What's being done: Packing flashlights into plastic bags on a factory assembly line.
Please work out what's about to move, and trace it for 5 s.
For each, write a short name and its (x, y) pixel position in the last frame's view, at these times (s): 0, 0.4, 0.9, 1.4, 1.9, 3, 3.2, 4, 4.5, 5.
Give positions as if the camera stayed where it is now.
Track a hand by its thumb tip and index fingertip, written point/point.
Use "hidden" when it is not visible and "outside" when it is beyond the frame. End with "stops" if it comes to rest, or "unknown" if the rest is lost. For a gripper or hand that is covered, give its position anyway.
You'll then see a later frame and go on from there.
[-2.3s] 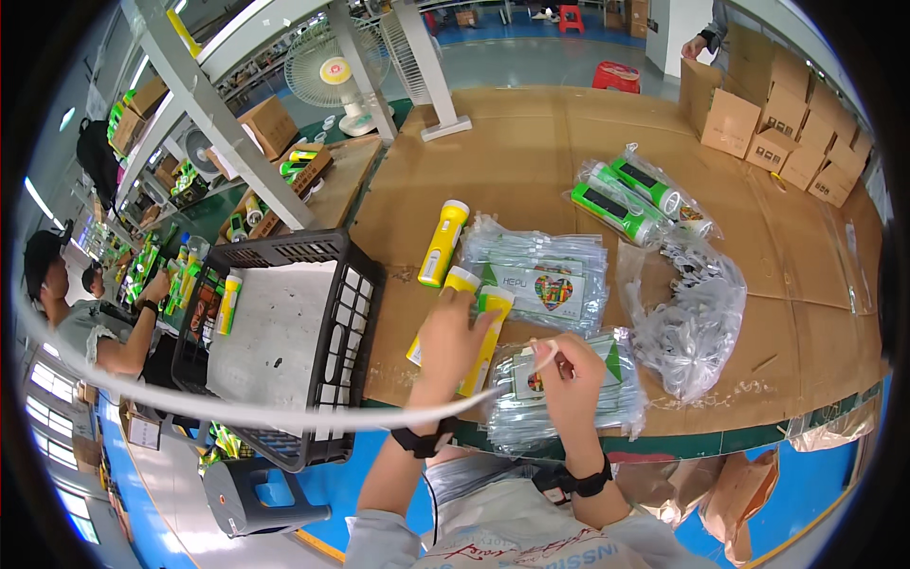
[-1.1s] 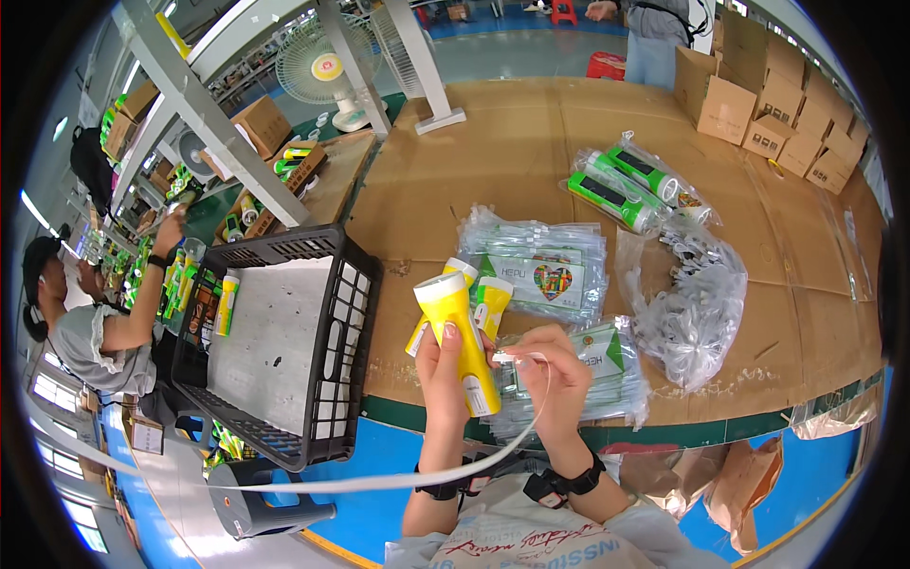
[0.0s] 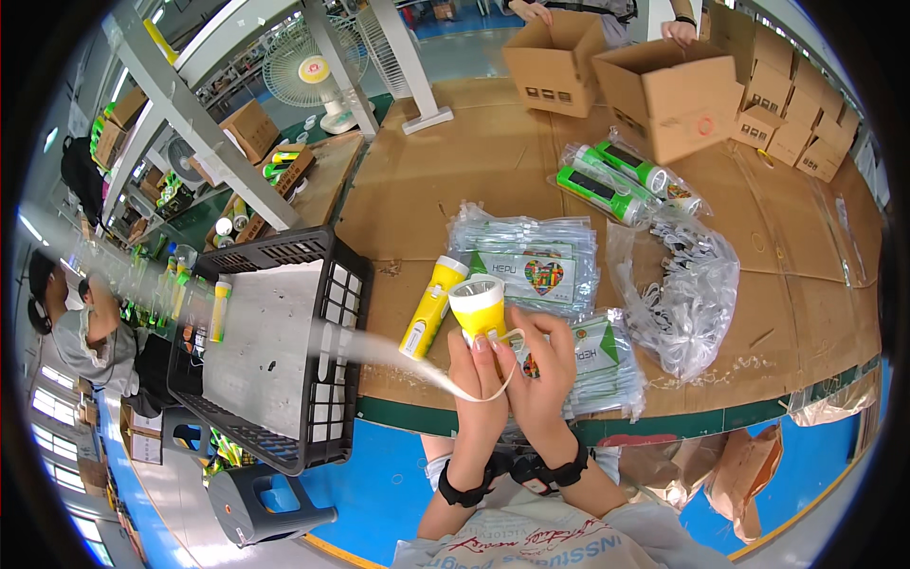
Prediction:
yellow and green flashlight: (483, 327) (480, 343) (481, 358) (465, 363) (395, 299) (378, 310) stops
yellow and green flashlight: (220, 310) (220, 310) (220, 310) (220, 310) (220, 310) (227, 318) (238, 312) (320, 403) (462, 393) (462, 383)
long white sticker strip: (391, 356) (368, 427) (426, 173) (339, 267) (418, 217) (716, 259) (721, 269) (622, 468) (731, 343) (693, 346)
left hand: (477, 337)/(485, 333) (474, 336)/(477, 326) (467, 340)/(485, 333) (476, 350)/(468, 347) (415, 292)/(390, 299) (243, 338)/(224, 329) (245, 325)/(227, 324) (260, 400)/(347, 384) (425, 370)/(469, 358) (452, 366)/(463, 352)
right hand: (505, 341)/(518, 312) (512, 332)/(519, 330) (530, 327)/(538, 331) (500, 369)/(497, 362) (470, 394)/(480, 392) (597, 323)/(601, 324) (588, 318)/(594, 323) (502, 341)/(503, 346) (547, 309)/(554, 314) (526, 331)/(525, 329)

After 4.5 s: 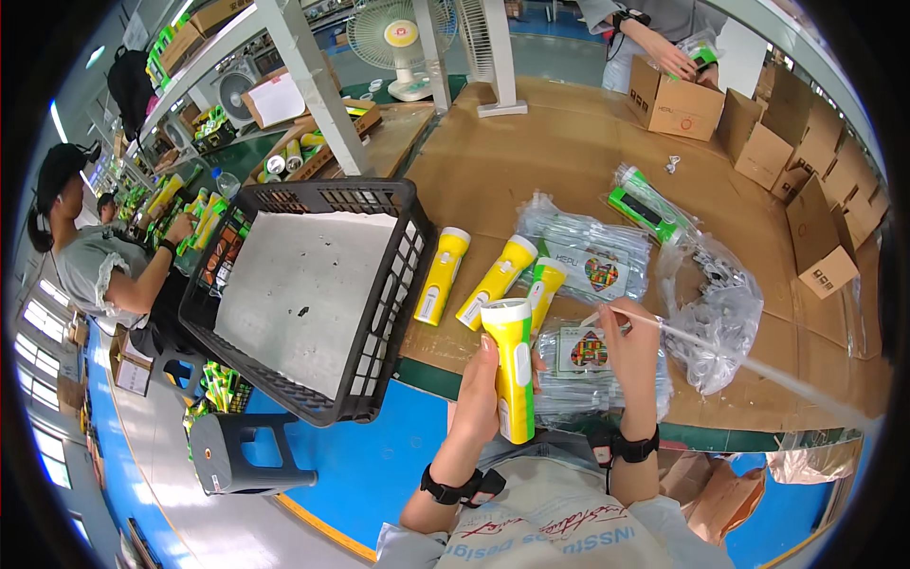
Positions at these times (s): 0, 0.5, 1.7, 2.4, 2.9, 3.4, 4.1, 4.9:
yellow and green flashlight: (512, 370) (512, 361) (523, 367) (468, 275) stops
yellow and green flashlight: hidden hidden (230, 269) (230, 269) (235, 264) (238, 261) (247, 273) (371, 325)
long white sticker strip: (754, 366) (729, 358) (675, 374) (672, 422) (810, 208) (806, 235) (801, 262) (471, 111)
left hand: (488, 339)/(527, 336) (511, 341)/(519, 331) (529, 346)/(513, 323) (483, 268)/(463, 253) (284, 259)/(271, 247) (245, 287)/(231, 278) (248, 292)/(235, 284) (325, 333)/(389, 317)
right hand: (603, 306)/(607, 312) (589, 320)/(586, 318) (552, 337)/(556, 338) (594, 300)/(590, 312) (730, 135)/(728, 165) (688, 451)/(697, 453) (748, 290)/(750, 301) (547, 270)/(538, 301)

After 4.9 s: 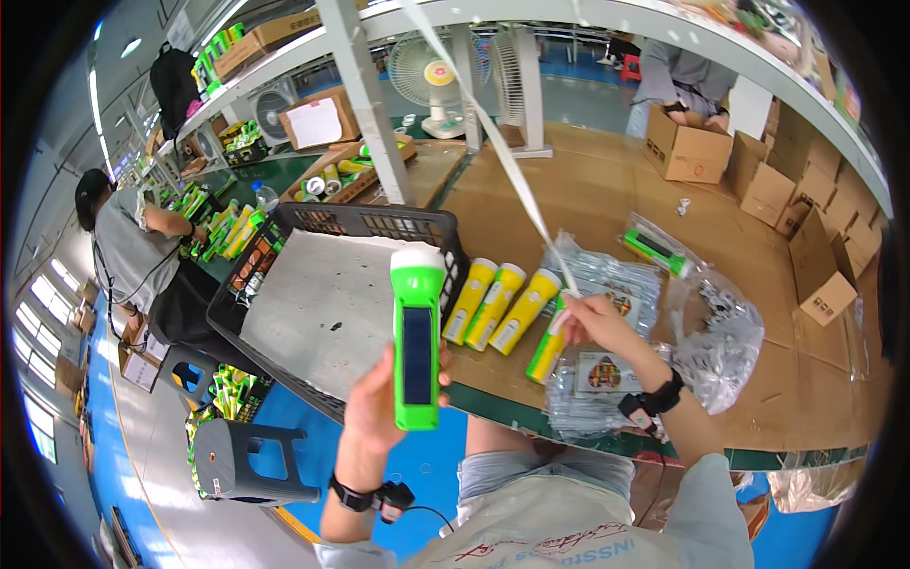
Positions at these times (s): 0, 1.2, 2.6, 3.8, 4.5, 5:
yellow and green flashlight: (417, 339) (526, 391) (540, 392) (532, 399) (498, 378) (476, 388)
long white sticker strip: (505, 156) (403, 303) (444, 248) (500, 200) (381, 277) (523, 115)
left hand: (377, 342)/(433, 332) (558, 388)/(540, 371) (518, 387)/(526, 364) (535, 379)/(538, 372) (503, 356)/(507, 350) (483, 367)/(485, 367)
right hand: (567, 300)/(558, 329) (579, 389)/(571, 383) (567, 382)/(581, 379) (583, 375)/(591, 376) (471, 264)/(476, 249) (418, 0)/outside

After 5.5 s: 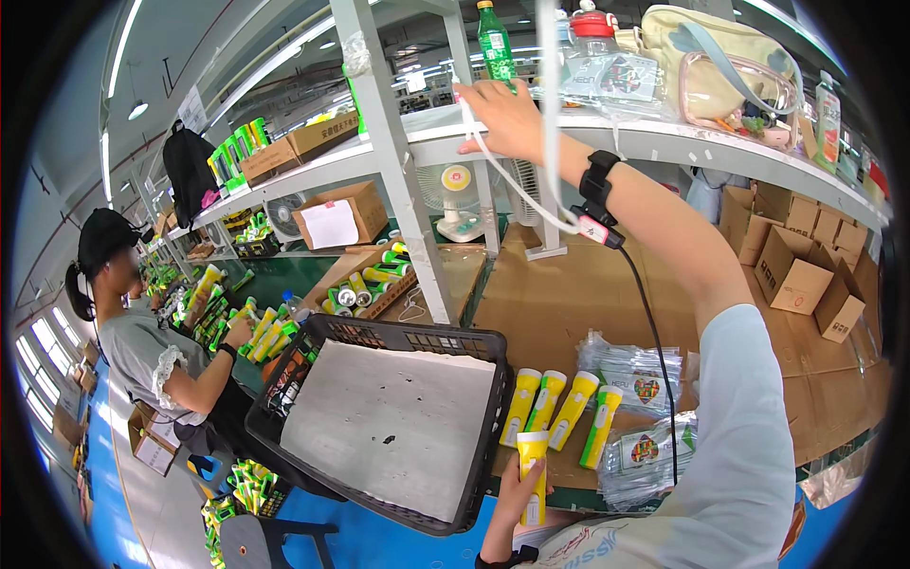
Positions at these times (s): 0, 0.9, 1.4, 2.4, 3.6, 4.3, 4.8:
yellow and green flashlight: (532, 477) (592, 458) (625, 433) (650, 406) (650, 406) (642, 408) (654, 428)
yellow and green flashlight: (600, 427) (600, 427) (616, 411) (619, 389) stops
long white sticker strip: (547, 216) (526, 216) (526, 216) hidden hidden hidden hidden
clear printed plastic zip bag: (651, 450) (651, 450) (651, 450) (651, 450) (657, 456) (646, 474) (653, 475)
left hand: (542, 460)/(539, 458) (608, 466)/(595, 447) (631, 444)/(628, 415) (630, 500)/(646, 462) (635, 469)/(640, 459) (612, 494)/(616, 485) (634, 501)/(635, 492)

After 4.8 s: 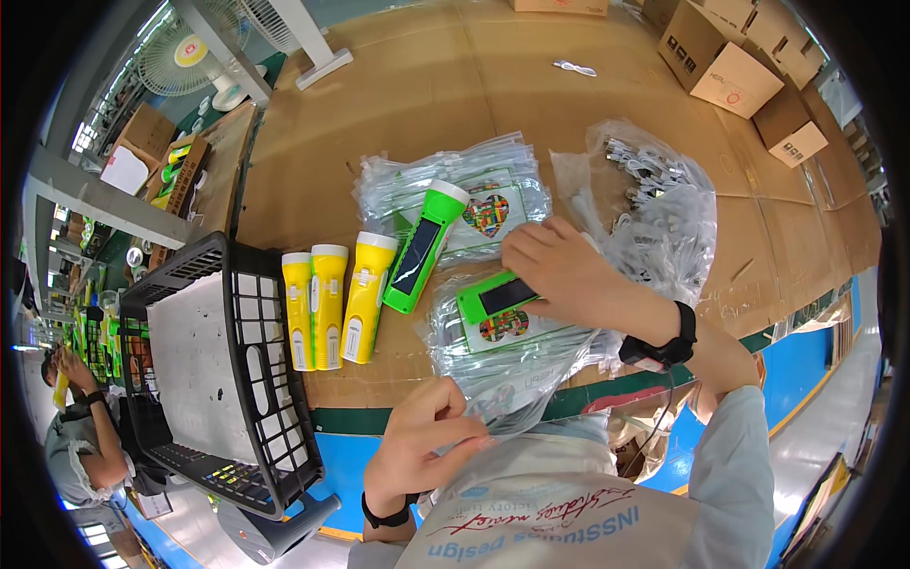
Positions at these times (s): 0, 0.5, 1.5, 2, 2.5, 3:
yellow and green flashlight: (515, 292) (550, 405) (541, 339) (533, 340) (520, 353) (500, 362)
clear printed plastic zip bag: (519, 387) (512, 393) (540, 342) (533, 343) (525, 355) (504, 358)
left hand: (487, 446)/(483, 434) (512, 443)/(507, 430) (497, 396)/(499, 381) (477, 391)/(480, 349) (477, 373)/(488, 343) (433, 374)/(442, 367)
right hand: (527, 302)/(508, 260) (565, 426)/(532, 377) (615, 234)/(607, 214) (608, 266)/(598, 240) (534, 377)/(527, 339) (532, 361)/(531, 353)

